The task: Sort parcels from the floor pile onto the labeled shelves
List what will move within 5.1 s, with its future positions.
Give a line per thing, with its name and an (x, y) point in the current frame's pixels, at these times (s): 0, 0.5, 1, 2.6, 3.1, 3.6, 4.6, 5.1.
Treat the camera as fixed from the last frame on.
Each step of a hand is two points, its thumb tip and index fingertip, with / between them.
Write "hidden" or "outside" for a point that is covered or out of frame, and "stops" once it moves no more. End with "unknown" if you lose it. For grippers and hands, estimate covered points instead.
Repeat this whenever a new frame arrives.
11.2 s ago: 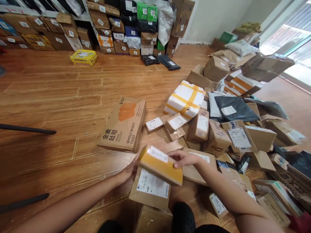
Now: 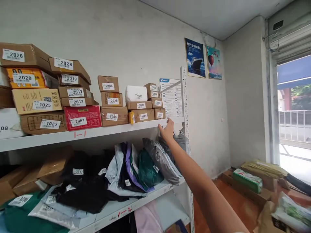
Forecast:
pair of small boxes labeled 3009 and 3008: (152, 91) (152, 91) (152, 91) hidden (113, 68) (111, 69) (108, 69) (108, 69)
pair of small brown boxes, one labeled 3006: (158, 108) (158, 108) (158, 108) (158, 108) (158, 109) (158, 108) (163, 89) (140, 69)
right hand: (160, 126)/(167, 119) (160, 114)/(168, 106) (160, 114)/(167, 107) (159, 113)/(167, 106) (158, 113)/(165, 105) (157, 113)/(164, 105) (161, 93)/(170, 86) (139, 73)/(146, 66)

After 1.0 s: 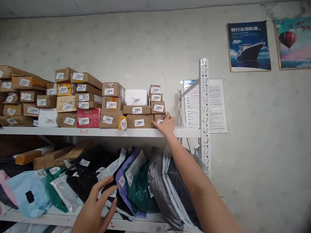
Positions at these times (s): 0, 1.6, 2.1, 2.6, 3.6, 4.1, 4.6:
pair of small boxes labeled 3009 and 3008: (155, 93) hidden (116, 74) (114, 74) (109, 75) stops
pair of small brown boxes, one labeled 3006: (159, 114) (160, 114) (159, 114) (159, 114) (163, 89) (140, 70) (131, 76)
right hand: (153, 121)/(168, 112) (155, 119)/(166, 111) (154, 119)/(164, 110) (153, 119)/(163, 110) (156, 94)/(169, 85) (135, 74)/(142, 65) (125, 80)/(134, 73)

